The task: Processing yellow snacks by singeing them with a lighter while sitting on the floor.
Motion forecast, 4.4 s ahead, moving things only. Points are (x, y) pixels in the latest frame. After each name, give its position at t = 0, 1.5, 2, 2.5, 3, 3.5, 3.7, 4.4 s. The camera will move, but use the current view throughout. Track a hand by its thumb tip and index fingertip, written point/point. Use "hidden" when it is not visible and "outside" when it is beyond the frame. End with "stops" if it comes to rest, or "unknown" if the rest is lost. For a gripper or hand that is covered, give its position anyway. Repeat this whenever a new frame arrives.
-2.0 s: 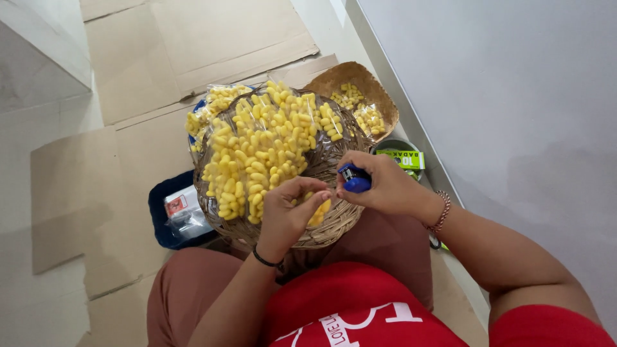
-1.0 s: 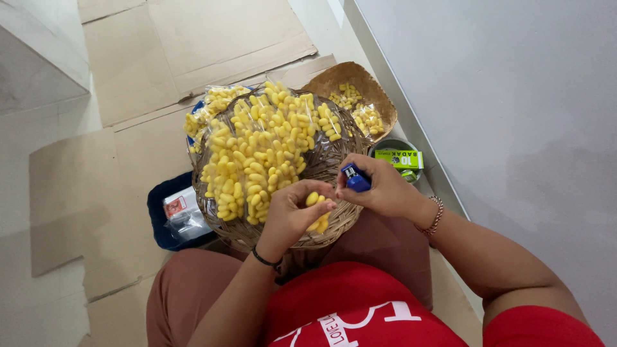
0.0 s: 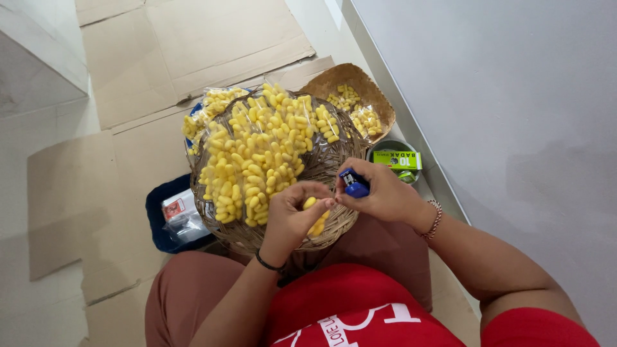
small blue stapler: (354, 183) (358, 203) (357, 201) (357, 202) (362, 199) (352, 180) (355, 179) (361, 190)
small clear packet of yellow snacks: (317, 215) (321, 199) (322, 201) (324, 202) (320, 198) (318, 198) (319, 207) (325, 202)
left hand: (333, 199)/(328, 187) (336, 200)/(335, 196) (336, 203)/(336, 198) (337, 205)/(338, 198) (333, 200)/(333, 196) (332, 201)/(333, 196) (330, 199)/(331, 193) (333, 202)/(334, 197)
right hand: (338, 201)/(338, 187) (354, 228)/(362, 190) (353, 221)/(362, 192) (353, 218)/(362, 196) (359, 219)/(362, 189) (337, 206)/(335, 179) (339, 202)/(337, 178) (358, 224)/(354, 180)

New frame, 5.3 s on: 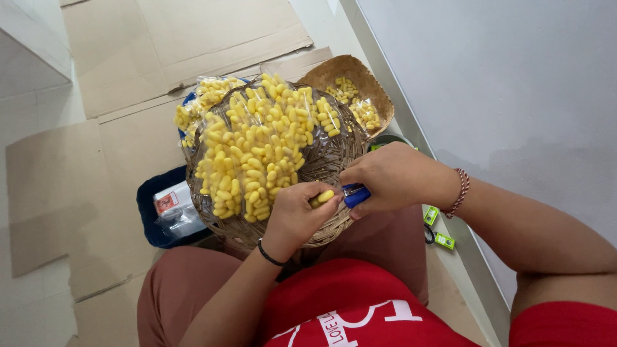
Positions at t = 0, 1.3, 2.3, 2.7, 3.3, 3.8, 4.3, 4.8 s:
small blue stapler: (356, 195) (354, 194) (357, 176) (357, 187) (355, 199) (353, 199) (349, 202) (344, 199)
left hand: (336, 201)/(336, 194) (351, 205)/(344, 194) (322, 188)/(328, 187) (330, 194)/(334, 193) (336, 202)/(341, 197) (350, 219)/(337, 194) (349, 219)/(336, 192) (327, 224)/(326, 196)
right hand: (360, 216)/(351, 188) (351, 207)/(359, 192) (336, 199)/(337, 175) (348, 218)/(348, 177) (348, 222)/(356, 190) (355, 212)/(355, 190) (351, 214)/(351, 191) (335, 216)/(347, 186)

